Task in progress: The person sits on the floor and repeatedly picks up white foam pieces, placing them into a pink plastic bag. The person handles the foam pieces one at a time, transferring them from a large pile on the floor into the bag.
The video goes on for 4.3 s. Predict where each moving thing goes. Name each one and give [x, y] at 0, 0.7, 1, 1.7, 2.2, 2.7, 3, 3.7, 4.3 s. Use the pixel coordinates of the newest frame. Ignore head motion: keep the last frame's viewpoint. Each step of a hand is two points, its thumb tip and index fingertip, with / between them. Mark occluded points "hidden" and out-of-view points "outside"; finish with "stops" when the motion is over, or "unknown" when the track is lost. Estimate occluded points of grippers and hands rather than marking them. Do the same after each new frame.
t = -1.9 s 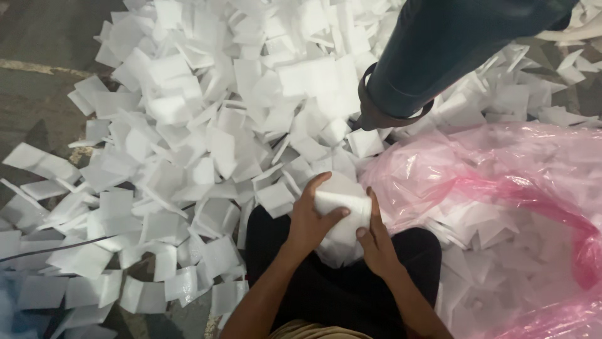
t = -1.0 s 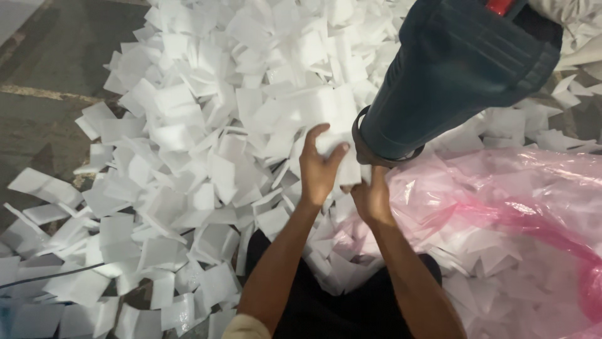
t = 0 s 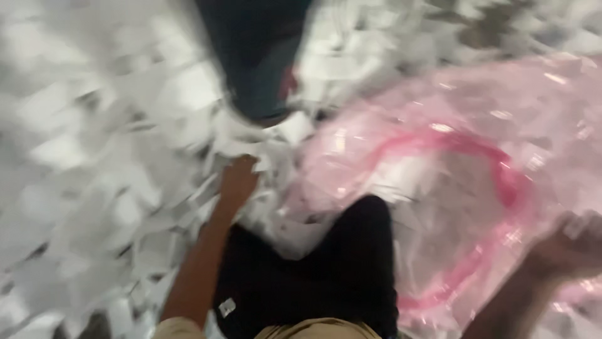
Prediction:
flat white foam square: hidden hidden [298, 205] [291, 283] [307, 295] [292, 227] [304, 229] [287, 217] [277, 170]
L-shaped white foam piece: hidden [415, 199] [397, 217] [313, 250] [332, 250] [353, 220] [334, 221] [318, 217] [298, 171]
left hand: [260, 175]/[258, 158] [279, 208]/[275, 191] [295, 231]/[293, 217] [295, 239]/[305, 235] [311, 286]/[316, 274] [297, 239]/[289, 224] [313, 248]/[298, 203] [285, 238]/[274, 187] [246, 180]/[262, 141]
right hand: outside [416, 208]/[428, 196] [408, 220]/[409, 205] [318, 251]/[314, 231] [339, 247]/[341, 237] [362, 224]/[368, 192] [342, 225]/[342, 194] [320, 223]/[318, 195] [304, 176]/[301, 151]

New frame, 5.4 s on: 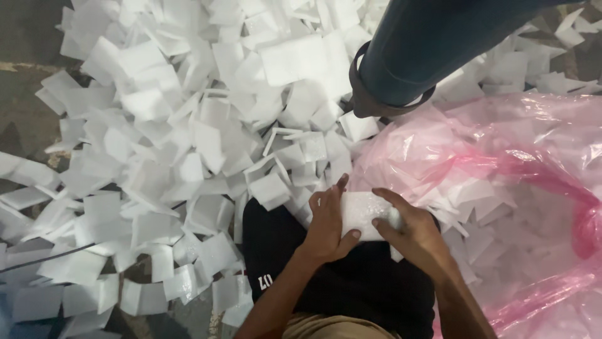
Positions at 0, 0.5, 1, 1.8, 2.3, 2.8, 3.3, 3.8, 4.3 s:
flat white foam square: [342, 213] [335, 212] [362, 231] [331, 214] [332, 181] [334, 140] [342, 195] [342, 185] [331, 136]
L-shaped white foam piece: [367, 217] [369, 229] [388, 232] [349, 219] [353, 192] [350, 155] [362, 201] [354, 209] [351, 152]
left hand: [363, 231]/[337, 182] [339, 225]/[321, 183] [345, 238]/[339, 196] [340, 232]/[320, 195] [341, 192]/[330, 166] [344, 150]/[329, 123] [352, 226]/[333, 175] [349, 197]/[332, 168] [337, 138]/[320, 115]
right hand: [376, 224]/[377, 192] [380, 235]/[389, 195] [396, 206]/[385, 184] [367, 222]/[361, 192] [376, 185]/[356, 171] [372, 141]/[358, 125] [355, 228]/[378, 180] [365, 216]/[373, 180] [375, 150]/[353, 144]

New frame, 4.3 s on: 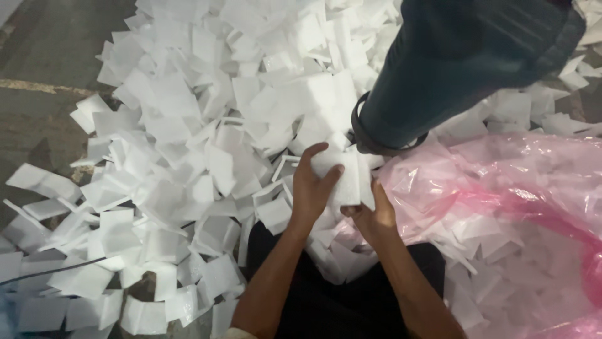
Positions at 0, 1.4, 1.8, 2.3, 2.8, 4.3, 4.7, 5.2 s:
flat white foam square: [336, 165] outside hidden hidden hidden hidden hidden hidden
L-shaped white foam piece: [355, 181] outside hidden hidden hidden hidden hidden hidden
flat white foam square: hidden hidden hidden [335, 207] [362, 234] [338, 216] [340, 227] [338, 195]
L-shaped white foam piece: hidden hidden hidden [502, 269] [395, 243] [355, 222] [360, 236] [354, 215]
left hand: [341, 167]/[325, 145] [334, 238]/[326, 219] [331, 167]/[321, 144] [336, 217]/[320, 199] [350, 241]/[346, 218] [342, 247]/[324, 202] [343, 259]/[322, 208] [346, 200]/[328, 171]
right hand: [379, 179]/[357, 173] [601, 294]/[585, 290] [520, 274]/[523, 266] [501, 277]/[513, 278] [403, 265]/[405, 229] [364, 230]/[368, 206] [352, 259]/[377, 215] [376, 212]/[359, 196]

